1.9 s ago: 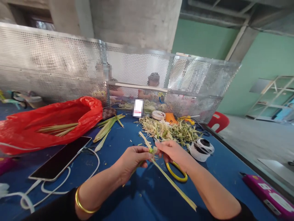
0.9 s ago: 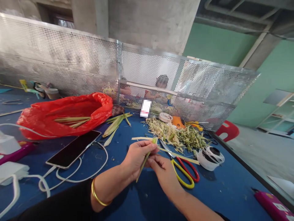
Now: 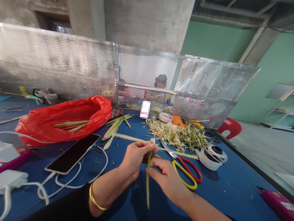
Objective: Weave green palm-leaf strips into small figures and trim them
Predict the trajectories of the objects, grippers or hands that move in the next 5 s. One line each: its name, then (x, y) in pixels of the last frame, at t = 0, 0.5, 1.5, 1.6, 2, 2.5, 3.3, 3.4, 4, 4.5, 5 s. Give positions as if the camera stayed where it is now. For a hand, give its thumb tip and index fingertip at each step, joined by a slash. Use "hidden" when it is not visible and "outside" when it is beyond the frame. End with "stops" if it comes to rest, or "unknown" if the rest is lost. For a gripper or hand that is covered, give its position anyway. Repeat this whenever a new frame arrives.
woven palm-leaf strip figure: (153, 144) (154, 144) (156, 145) (156, 146) (159, 151) (159, 155) (160, 157) (160, 157) (161, 159) (158, 145) (158, 146)
left hand: (156, 144)/(153, 146) (155, 141)/(154, 144) (159, 149)/(156, 146) (158, 148)/(155, 146) (163, 156)/(158, 154) (162, 158)/(160, 157) (162, 160)/(162, 160) (163, 164)/(163, 163) (166, 165)/(164, 165) (160, 149)/(159, 147) (162, 151)/(160, 150)
right hand: (147, 168)/(154, 175) (162, 151)/(161, 149) (162, 156)/(161, 163) (161, 156)/(160, 163) (162, 148)/(163, 153) (161, 150)/(162, 156) (166, 144)/(167, 148) (164, 145)/(163, 147) (164, 145)/(161, 147) (155, 158)/(155, 162) (153, 159)/(154, 168)

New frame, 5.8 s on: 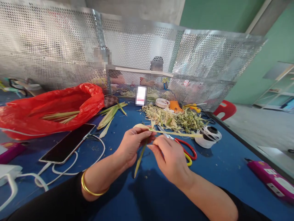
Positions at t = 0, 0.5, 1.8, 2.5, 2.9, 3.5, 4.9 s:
woven palm-leaf strip figure: (151, 130) (156, 135) (161, 138) (153, 131) (153, 132) (148, 128) (154, 143)
left hand: (153, 133)/(152, 130) (159, 137)/(156, 140) (163, 137)/(159, 148) (157, 133)/(153, 137) (154, 129)/(151, 136) (151, 127)/(149, 133) (165, 153)/(157, 162)
right hand: (152, 144)/(153, 150) (159, 132)/(157, 136) (162, 131)/(162, 137) (159, 137)/(161, 143) (160, 137)/(159, 142) (161, 136)/(157, 138) (154, 139)/(156, 145)

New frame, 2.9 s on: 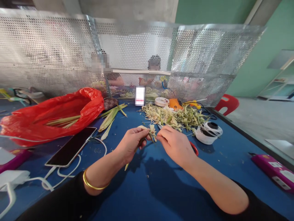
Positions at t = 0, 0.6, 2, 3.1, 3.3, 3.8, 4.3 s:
woven palm-leaf strip figure: (152, 132) (147, 128) (153, 142) (145, 136) (149, 138) (152, 137) (153, 134)
left hand: (152, 129)/(150, 136) (149, 127)/(148, 133) (164, 152)/(156, 161) (149, 133)/(151, 133) (156, 136)/(156, 139) (156, 132)/(159, 139) (156, 132)/(155, 133)
right hand: (159, 136)/(159, 141) (159, 135)/(156, 137) (152, 138)/(155, 145) (148, 159)/(140, 153) (146, 155)/(142, 154) (156, 133)/(159, 135) (157, 132)/(159, 134)

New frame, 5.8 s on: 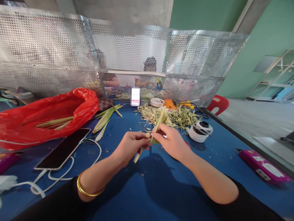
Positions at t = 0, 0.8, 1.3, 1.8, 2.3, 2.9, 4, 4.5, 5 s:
woven palm-leaf strip figure: (149, 136) (144, 130) (144, 131) (145, 134) (147, 133) (149, 134) (149, 134) (153, 142) (159, 156)
left hand: (153, 141)/(154, 142) (148, 132)/(146, 128) (147, 132)/(145, 134) (149, 136)/(148, 136) (149, 135)/(146, 138) (150, 138)/(148, 138) (151, 139)/(149, 140) (153, 147)/(155, 148) (161, 159)/(163, 159)
right hand: (153, 134)/(154, 136) (156, 136)/(151, 132) (160, 136)/(153, 136) (164, 123)/(158, 125) (155, 133)/(154, 135) (154, 137)/(155, 141) (151, 136)/(155, 134) (155, 138)/(154, 142) (161, 126)/(163, 132)

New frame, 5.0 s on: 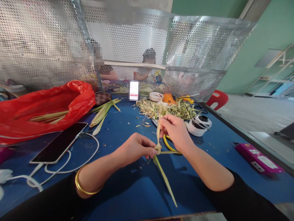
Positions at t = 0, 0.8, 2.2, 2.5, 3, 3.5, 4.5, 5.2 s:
woven palm-leaf strip figure: (157, 149) (156, 146) (137, 123) (142, 127) (141, 126) (143, 130) stops
left hand: (159, 153)/(161, 152) (161, 147)/(156, 152) (141, 122)/(141, 126) (147, 127)/(145, 132) (143, 124)/(142, 125) (147, 128)/(147, 130) (146, 128)/(145, 127) (150, 129)/(148, 130)
right hand: (159, 120)/(162, 126) (153, 123)/(153, 128) (145, 134)/(145, 135) (138, 138)/(138, 145) (139, 142)/(139, 150) (139, 141)/(138, 151) (139, 144)/(138, 155) (154, 122)/(153, 127)

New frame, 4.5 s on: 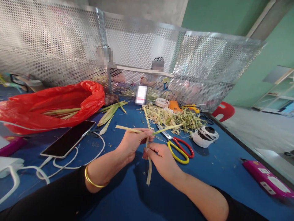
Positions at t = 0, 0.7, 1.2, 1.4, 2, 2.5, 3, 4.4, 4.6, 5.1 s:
woven palm-leaf strip figure: (150, 133) (152, 134) (148, 132) (149, 137) (152, 141) (152, 146) (152, 142) (158, 156) (158, 157) (152, 139)
left hand: (154, 132)/(153, 132) (158, 134)/(155, 135) (153, 131)/(151, 132) (154, 138)/(154, 138) (158, 139)/(156, 143) (157, 147)/(155, 150) (156, 137)/(155, 146) (160, 156)/(153, 169) (162, 158)/(152, 169) (155, 133)/(155, 144)
right hand: (145, 148)/(144, 159) (162, 128)/(161, 132) (167, 124)/(164, 127) (168, 122)/(167, 123) (157, 132)/(157, 137) (156, 134)/(159, 141) (158, 130)/(161, 139) (155, 136)/(158, 142) (155, 137)/(158, 143) (177, 120)/(178, 126)

